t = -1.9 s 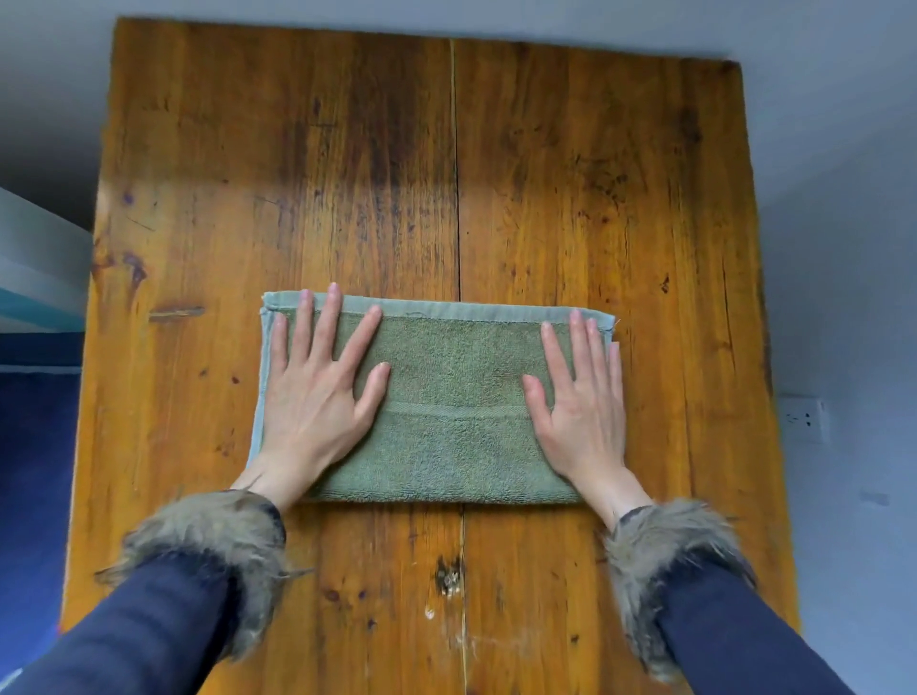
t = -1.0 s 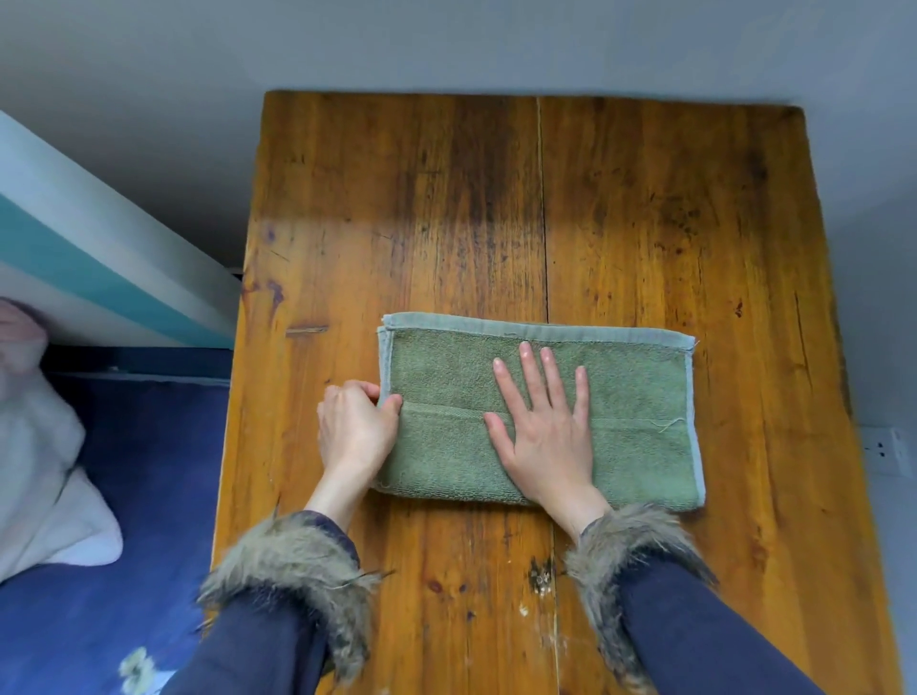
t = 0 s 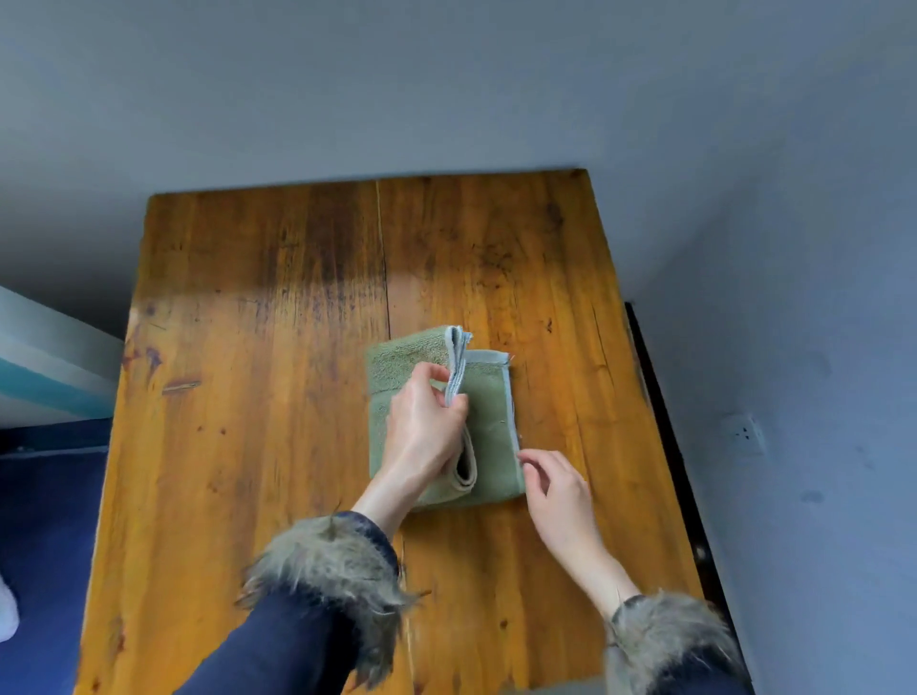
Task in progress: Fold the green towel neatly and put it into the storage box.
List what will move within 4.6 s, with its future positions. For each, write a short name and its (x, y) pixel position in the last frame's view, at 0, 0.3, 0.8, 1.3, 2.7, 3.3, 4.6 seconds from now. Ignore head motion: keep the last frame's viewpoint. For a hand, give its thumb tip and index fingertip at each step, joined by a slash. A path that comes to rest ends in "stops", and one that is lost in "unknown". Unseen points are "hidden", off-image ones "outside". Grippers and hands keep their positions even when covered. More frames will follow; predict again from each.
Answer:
green towel: (441, 416) (448, 426) (446, 425) (445, 426) (453, 424) (451, 426) outside
left hand: (457, 390)/(450, 373) (498, 406)/(489, 390) (430, 407)/(443, 377) (450, 442)/(438, 398) (447, 412)/(447, 371) (395, 412)/(378, 410) outside
right hand: (528, 464)/(514, 453) (534, 466)/(518, 461) (501, 445)/(504, 454) (487, 427)/(498, 443) (469, 394)/(472, 353) (496, 405)/(519, 404) outside

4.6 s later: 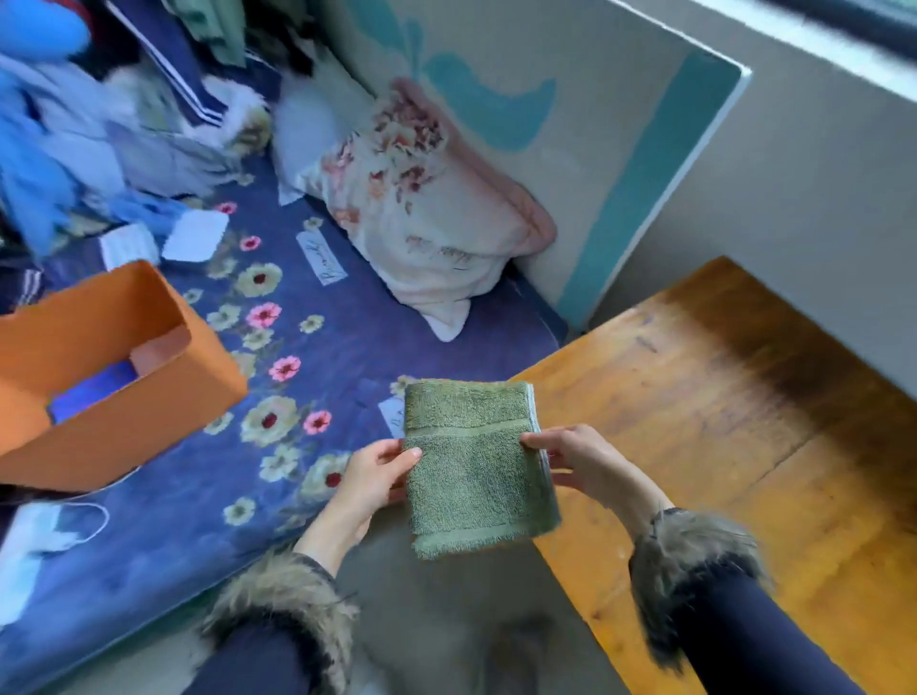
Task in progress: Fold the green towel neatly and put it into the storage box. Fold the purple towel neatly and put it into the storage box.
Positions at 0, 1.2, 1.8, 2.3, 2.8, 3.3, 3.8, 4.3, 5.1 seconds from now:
green towel: (476, 464) (59, 364) (94, 394) (87, 396) (87, 396) (87, 396) (87, 396) hidden hidden
left hand: (418, 454)/(422, 448) (16, 380)/(17, 384) (51, 406)/(48, 412) (110, 421)/(81, 382) (108, 430)/(78, 385) outside outside unknown
right hand: (519, 441)/(519, 447) (86, 332)/(88, 338) (123, 375)/(128, 377) (127, 401)/(115, 374) (130, 408)/(108, 374) (5, 377)/outside outside outside outside

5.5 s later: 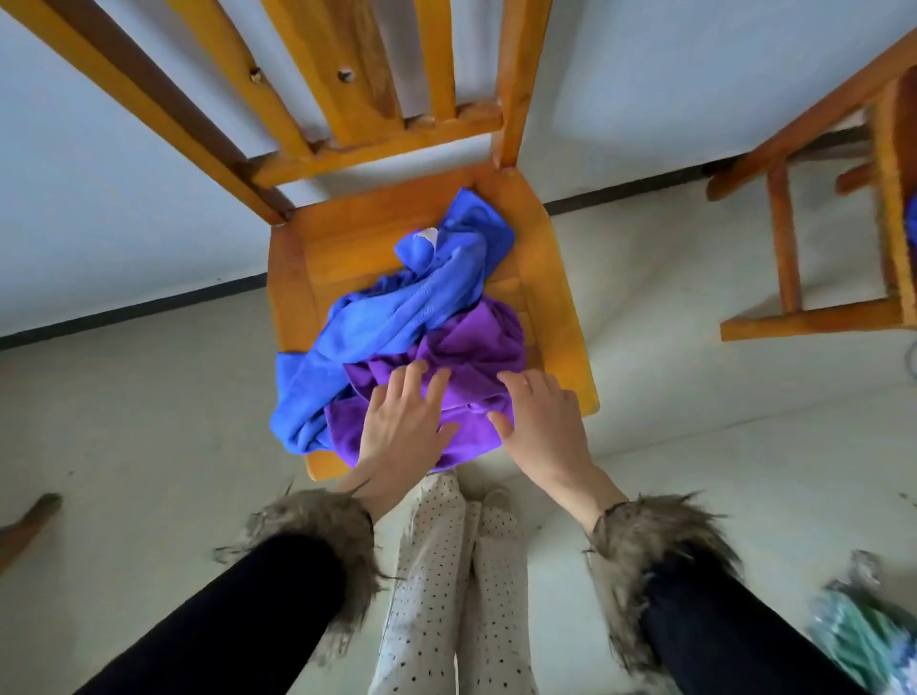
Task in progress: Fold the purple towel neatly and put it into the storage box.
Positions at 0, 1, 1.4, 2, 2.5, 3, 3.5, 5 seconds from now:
purple towel: (447, 381) (434, 476) hidden hidden hidden hidden outside outside

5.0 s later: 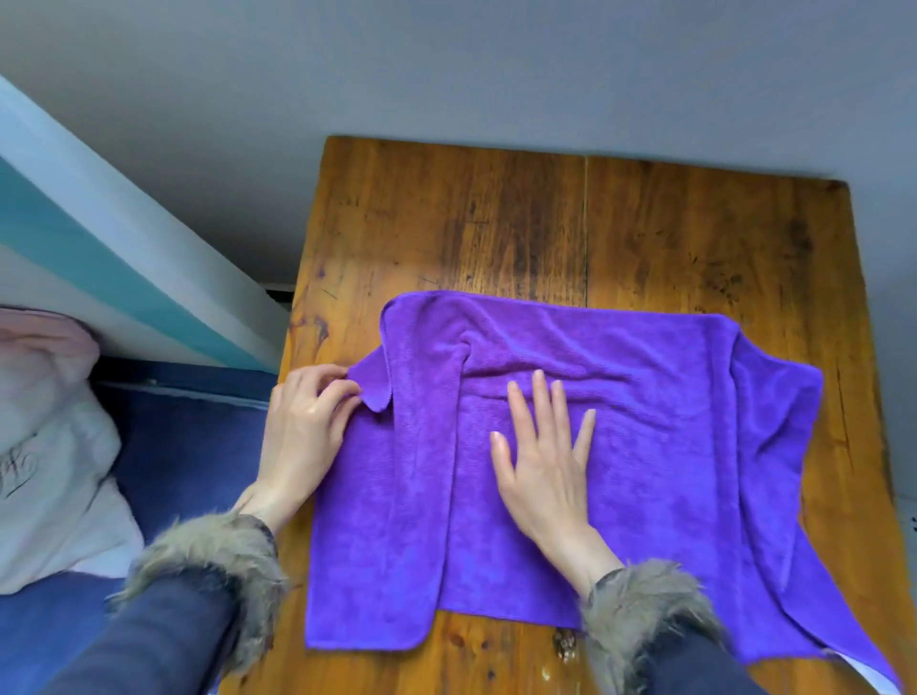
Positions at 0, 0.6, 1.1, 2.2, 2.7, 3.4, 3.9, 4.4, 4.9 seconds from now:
purple towel: (566, 466) (523, 455) (523, 455) (580, 469) (620, 469) (659, 471) (688, 482) (669, 476) (666, 473)
left hand: (357, 395)/(354, 388) (367, 417)/(359, 375) (363, 462)/(357, 411) (695, 507)/(673, 462) (776, 510)/(764, 459) (819, 628)/(805, 554) (869, 593)/(851, 583) (879, 583)/(849, 589) (818, 551)/(832, 563)
right hand: (497, 436)/(513, 385) (468, 445)/(485, 397) (471, 468)/(482, 416) (792, 458)/(782, 467) (893, 405)/(889, 398) (895, 591)/(901, 601) outside/(916, 606) (907, 528)/(866, 526) (895, 357)/outside

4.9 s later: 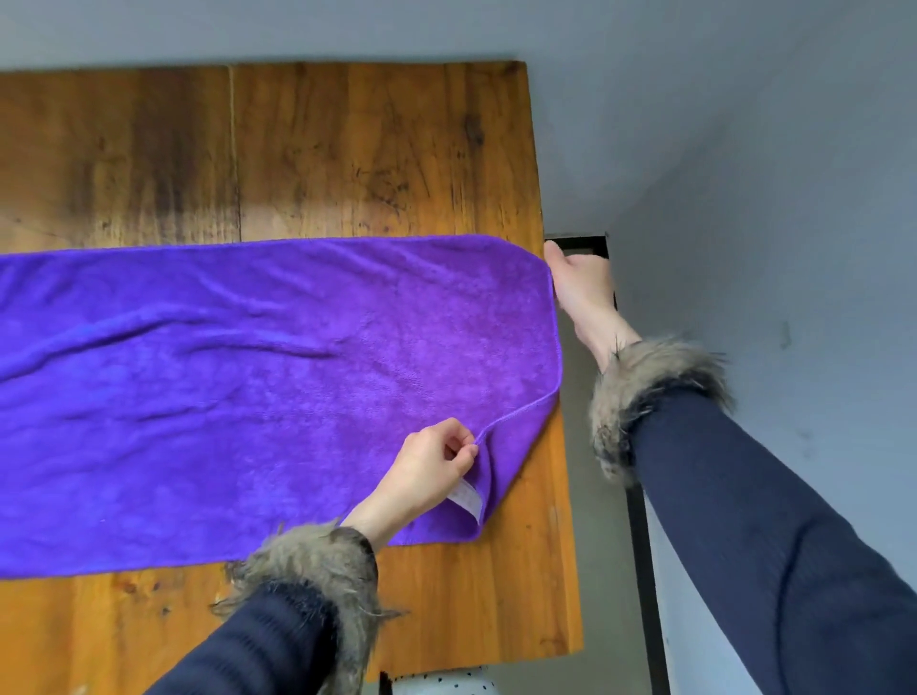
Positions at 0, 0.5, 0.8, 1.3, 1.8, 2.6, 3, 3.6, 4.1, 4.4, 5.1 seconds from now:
purple towel: (244, 401) (210, 405) (104, 420) outside outside (97, 445) (231, 484) (272, 492) (272, 480) (262, 479) (107, 557)
left hand: (473, 444)/(472, 453) (433, 445)/(433, 455) (274, 466)/(268, 480) outside outside (13, 511)/outside (121, 462)/(109, 414) (105, 408)/(102, 408) (107, 386)/(105, 386) (94, 376)/(93, 379) outside
right hand: (550, 247)/(559, 285) (493, 261)/(487, 259) (358, 243)/(338, 245) outside outside (150, 361)/(167, 307) (316, 430)/(366, 380) (358, 321)/(367, 316) (354, 293)/(359, 296) (346, 288)/(345, 294) (312, 334)/(307, 351)

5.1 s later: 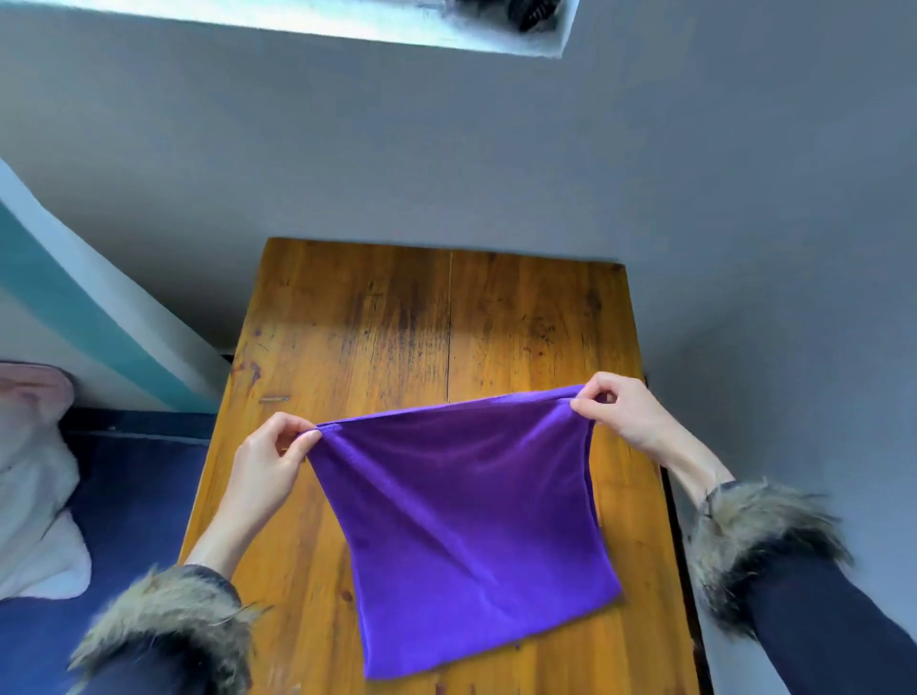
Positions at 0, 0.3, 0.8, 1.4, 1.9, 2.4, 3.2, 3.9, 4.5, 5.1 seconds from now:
purple towel: (466, 516) (457, 531) (438, 513) (450, 481) (472, 423) (454, 417) (456, 405) (461, 512) (461, 484) (460, 483)
left hand: (315, 432)/(316, 437) (290, 440)/(295, 446) (242, 386)/(252, 395) (225, 375)/(233, 377) (227, 348)/(223, 343) (234, 326)/(247, 311) (287, 437)/(293, 440) (321, 478)/(326, 481) (356, 417)/(356, 412) (350, 515)/(344, 522)
right hand: (569, 404)/(579, 410) (610, 433)/(613, 440) (642, 451)/(651, 460) (677, 389)/(680, 404) (720, 337)/(741, 351) (671, 310)/(661, 293) (637, 429)/(635, 436) (601, 490)/(602, 495) (571, 436)/(571, 437) (568, 524)/(580, 542)

